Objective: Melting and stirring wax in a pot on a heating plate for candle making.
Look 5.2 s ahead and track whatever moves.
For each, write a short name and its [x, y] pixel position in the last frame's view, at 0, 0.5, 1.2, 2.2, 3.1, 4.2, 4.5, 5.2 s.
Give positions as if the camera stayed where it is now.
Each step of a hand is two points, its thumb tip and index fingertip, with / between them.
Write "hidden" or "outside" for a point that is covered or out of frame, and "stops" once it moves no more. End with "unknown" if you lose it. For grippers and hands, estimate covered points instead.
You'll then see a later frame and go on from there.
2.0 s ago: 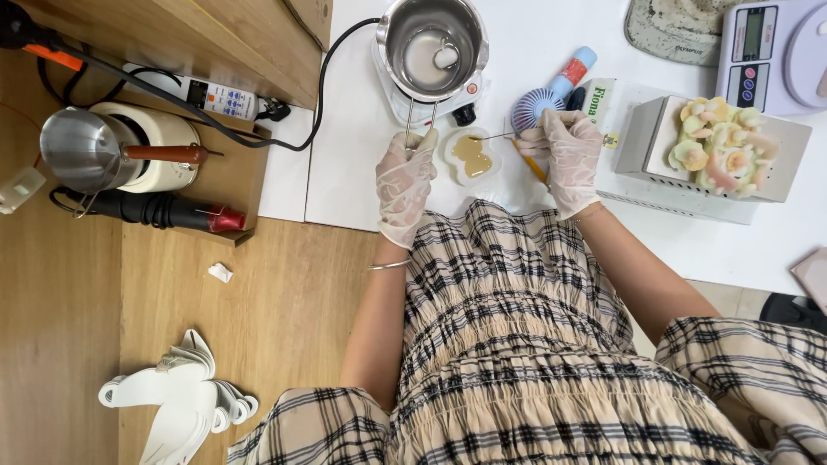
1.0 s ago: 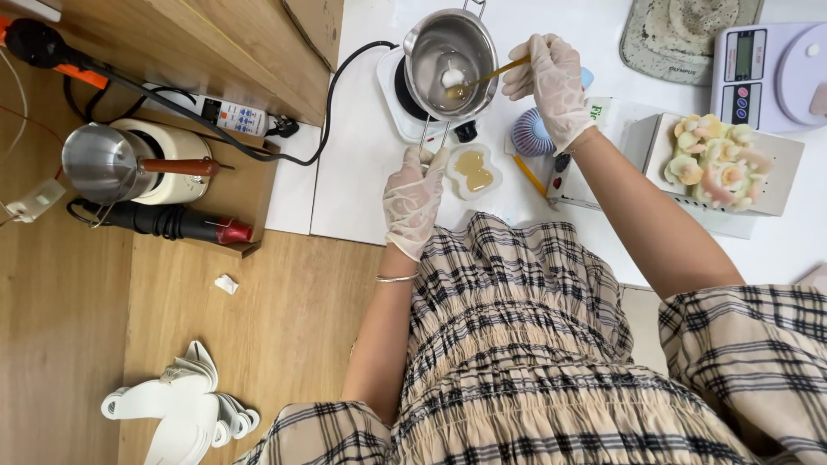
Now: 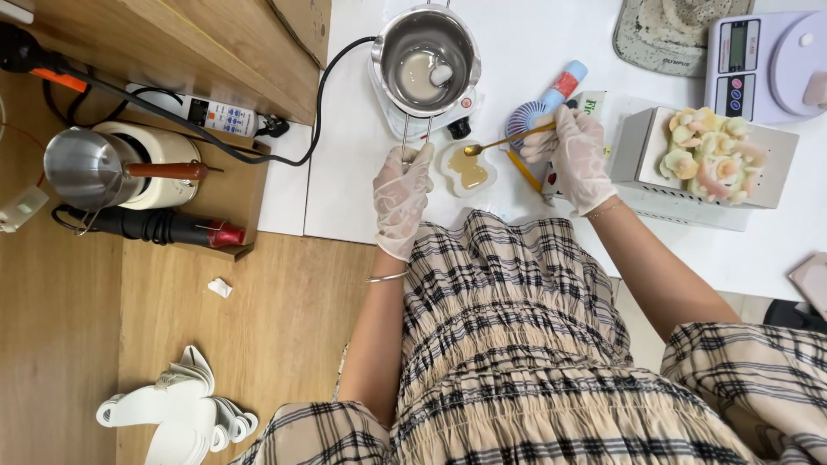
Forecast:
long gold spoon: [512, 137] [504, 143] [490, 72] [516, 109] [509, 142] [529, 112] [490, 65] [481, 70]
left hand: [431, 149]/[424, 166] [429, 149]/[423, 165] [435, 152]/[420, 163] [431, 148]/[425, 164] [415, 142]/[416, 146] [367, 176]/[373, 178] [432, 159]/[426, 157] [438, 155]/[423, 161]
right hand: [564, 104]/[541, 123] [555, 108]/[539, 126] [537, 37]/[515, 56] [587, 75]/[552, 93] [567, 112]/[546, 128] [608, 92]/[574, 105] [544, 33]/[519, 48] [528, 26]/[508, 48]

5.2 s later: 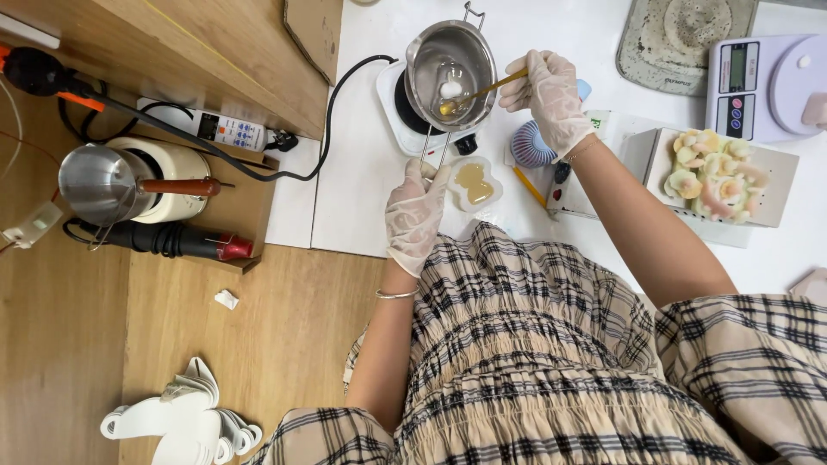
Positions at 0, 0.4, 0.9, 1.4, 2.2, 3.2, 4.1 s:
steel melting pot with wire handle: [451, 75] [435, 77] [431, 71] [431, 71] [431, 71] [445, 71] [433, 71]
long gold spoon: [488, 89] [503, 88] [516, 151] [512, 152] [509, 160] [490, 66] [515, 104]
left hand: [446, 171]/[431, 177] [441, 171]/[432, 182] [410, 151]/[413, 158] [348, 187]/[355, 191] [365, 193]/[371, 197] [443, 166]/[438, 174] [432, 158]/[431, 173]
right hand: [535, 48]/[516, 69] [564, 50]/[535, 71] [572, 116]/[546, 135] [562, 121]/[544, 138] [543, 135]/[532, 149] [527, 21]/[510, 46] [579, 63]/[546, 86]

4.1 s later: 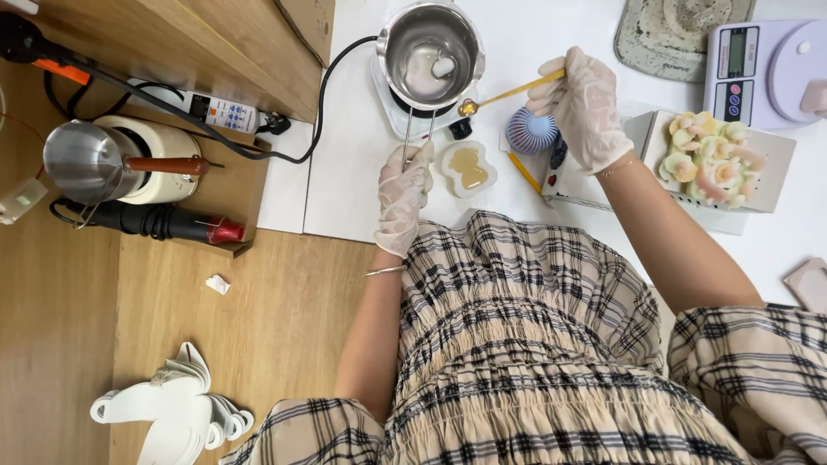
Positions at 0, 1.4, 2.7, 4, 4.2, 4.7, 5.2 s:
long gold spoon: [514, 90] [504, 139] [508, 73] [510, 133] [500, 148] [489, 146] [481, 145]
left hand: [429, 146]/[429, 162] [399, 151]/[397, 154] [442, 147]/[434, 163] [429, 148]/[426, 160] [413, 137]/[427, 152] [371, 161]/[392, 169] [368, 162]/[387, 169]
right hand: [582, 47]/[547, 72] [530, 110]/[529, 122] [568, 52]/[540, 60] [572, 98]/[542, 117] [551, 117]/[528, 133] [532, 113]/[514, 129] [515, 112]/[503, 129]

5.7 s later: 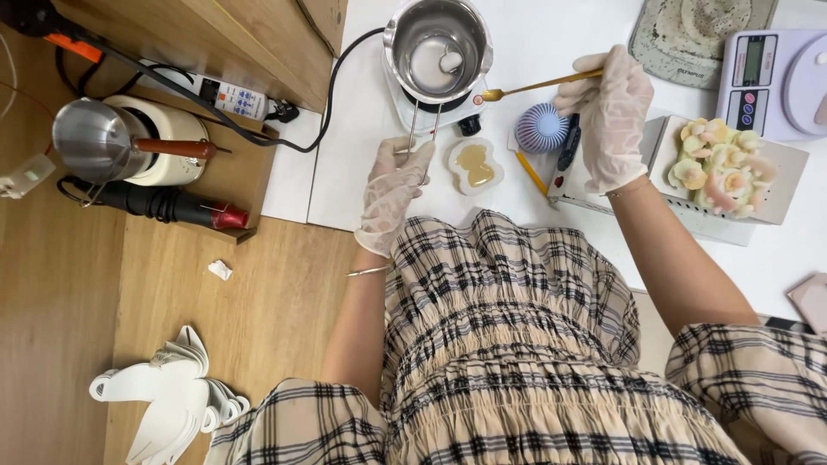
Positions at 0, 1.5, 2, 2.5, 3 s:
long gold spoon: [543, 84] [517, 67] [521, 135] [519, 132] [513, 129]
left hand: [432, 149]/[414, 144] [444, 139]/[440, 152] [387, 129]/[408, 141] [345, 176]/[366, 187] [370, 179]/[384, 188]
right hand: [626, 50]/[585, 68] [585, 21]/[552, 46] [573, 99]/[550, 120] [573, 98]/[550, 119] [565, 100]/[544, 117]

